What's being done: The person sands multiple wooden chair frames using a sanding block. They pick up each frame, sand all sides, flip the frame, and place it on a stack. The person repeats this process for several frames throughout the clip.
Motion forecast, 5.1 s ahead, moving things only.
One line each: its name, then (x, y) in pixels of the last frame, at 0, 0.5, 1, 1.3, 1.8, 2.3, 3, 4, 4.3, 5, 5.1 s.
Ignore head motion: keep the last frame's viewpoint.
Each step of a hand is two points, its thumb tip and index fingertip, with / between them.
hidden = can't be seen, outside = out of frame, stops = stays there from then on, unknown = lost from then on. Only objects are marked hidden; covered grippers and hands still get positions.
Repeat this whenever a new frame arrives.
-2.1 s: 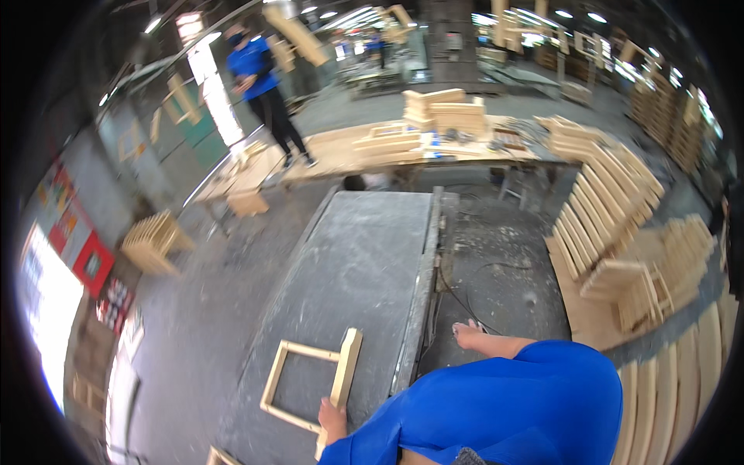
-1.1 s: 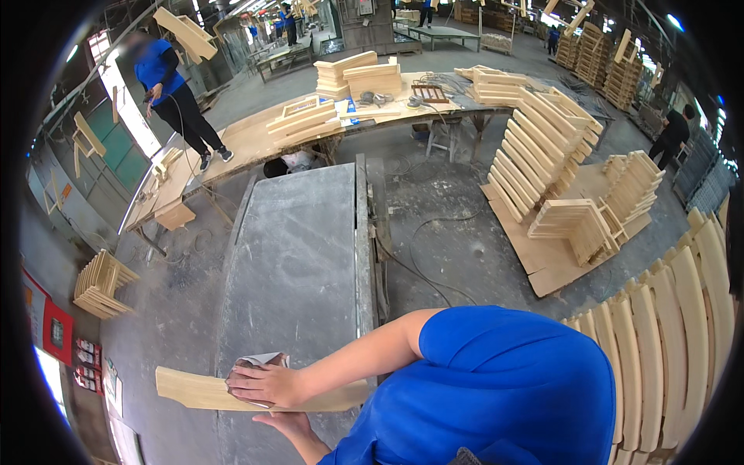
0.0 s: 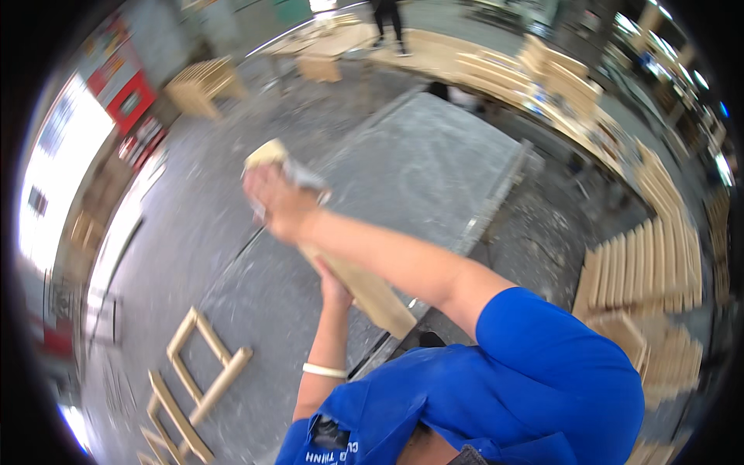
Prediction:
wooden chair frame: (331, 256) (336, 250) (318, 233) (295, 233) (284, 260) (302, 283) (327, 280) (344, 287) (347, 286) stops
gray sandpaper sheet: (285, 186) (265, 168) (281, 185) (289, 211) (335, 211) (378, 211) (394, 206) (430, 246) (383, 314) (354, 359) (349, 365)
left hand: (313, 259)/(335, 245) (319, 252)/(351, 245) (315, 227)/(339, 212) (284, 237)/(303, 207) (269, 257)/(282, 239) (296, 293)/(297, 275) (382, 240)/(368, 217) (351, 362)/(334, 363) (352, 365)/(335, 363) (319, 383)/(337, 374) (315, 387)/(334, 378)
right hand: (259, 218)/(250, 183) (264, 191)/(248, 161) (273, 202)/(256, 177) (282, 226)/(262, 207) (435, 251)/(424, 233) (375, 227)/(366, 204) (393, 221)/(383, 203) (430, 256)/(409, 248) (384, 334)/(363, 331) (359, 379)/(336, 378) (348, 385)/(328, 383)

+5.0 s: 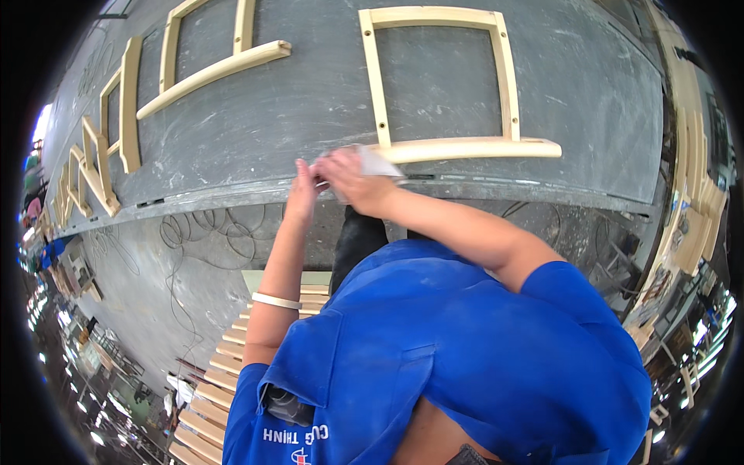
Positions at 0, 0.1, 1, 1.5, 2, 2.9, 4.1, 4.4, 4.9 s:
wooden chair frame: (442, 91) (440, 91) (445, 88) (447, 82) (455, 81) (457, 82) (494, 80) (517, 89) (478, 102)
gray sandpaper sheet: (363, 165) (353, 169) (490, 158) (518, 166) (439, 143) (395, 144) (557, 84) (577, 79) (577, 68)
left hand: (299, 158)/(325, 158) (289, 159)/(318, 159) (397, 157)/(407, 136) (375, 156)/(373, 142) (389, 147)/(385, 133) (372, 152)/(357, 144) (437, 78)/(420, 55) (476, 68)/(449, 33) (367, 48)/(362, 19)
right hand: (345, 190)/(324, 169) (329, 190)/(310, 170) (466, 161)/(459, 136) (499, 159)/(497, 131) (420, 154)/(407, 137) (380, 160)/(361, 144) (605, 137)/(603, 131) (599, 83)/(586, 75) (593, 82)/(573, 64)

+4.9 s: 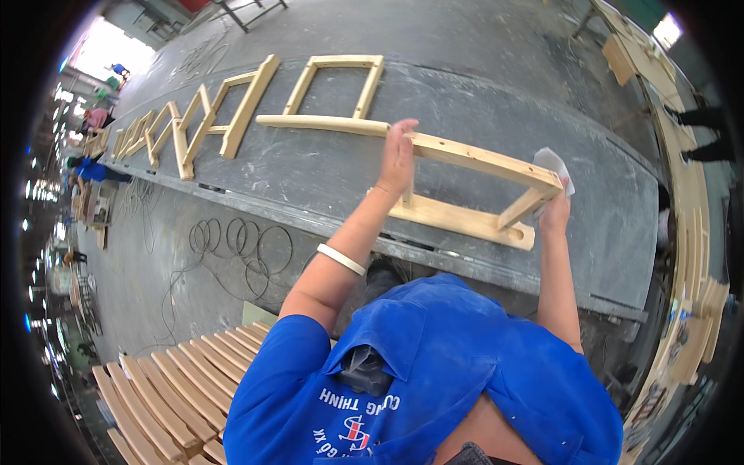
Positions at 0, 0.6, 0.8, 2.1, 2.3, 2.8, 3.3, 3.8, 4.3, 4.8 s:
wooden chair frame: (471, 188) (491, 189) (495, 196) (491, 200) (486, 195) (486, 196) (485, 196) (484, 193) (491, 190) (479, 176)
gray sandpaper sheet: (553, 171) (556, 180) (560, 220) (546, 276) (493, 265) (444, 218) (465, 226) (481, 235) (465, 234) (507, 221)
left hand: (409, 137)/(412, 121) (405, 124)/(417, 129) (424, 152)/(415, 138) (431, 163)/(421, 141) (433, 163)/(424, 141) (431, 169)/(425, 144) (433, 167)/(427, 143) (436, 167)/(432, 144) (434, 160)/(420, 127) (429, 191)/(421, 165)
right hand: (563, 179)/(553, 169) (552, 189)/(559, 168) (551, 221)/(559, 201) (529, 265)/(539, 246) (479, 265)/(480, 243) (430, 226)/(423, 203) (451, 228)/(449, 210) (465, 240)/(459, 220) (471, 235)/(472, 226) (515, 210)/(519, 210)

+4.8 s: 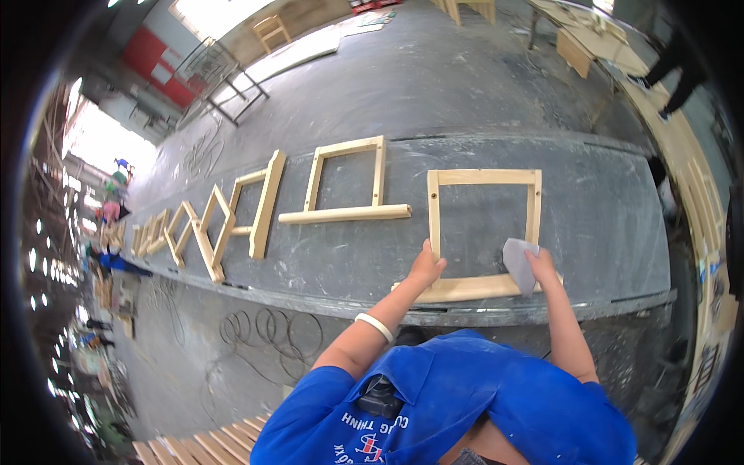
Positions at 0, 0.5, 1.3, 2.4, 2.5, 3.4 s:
wooden chair frame: (484, 235) (467, 241) stops
wooden chair frame: (346, 183) (346, 183) (346, 185) (311, 212) (309, 216) (247, 212)
gray sandpaper sheet: (520, 265) (496, 280) (491, 360) (421, 280) (413, 283) (407, 297)
left hand: (444, 260)/(431, 239) (406, 234)/(397, 214) (348, 222)/(347, 209) (312, 276)/(316, 256) (311, 281)/(315, 261) (266, 244)/(273, 220)
right hand: (524, 253)/(527, 251) (502, 270)/(501, 272) (498, 354)/(498, 353) (425, 277)/(428, 272) (418, 277)/(421, 272) (413, 296)/(416, 289)

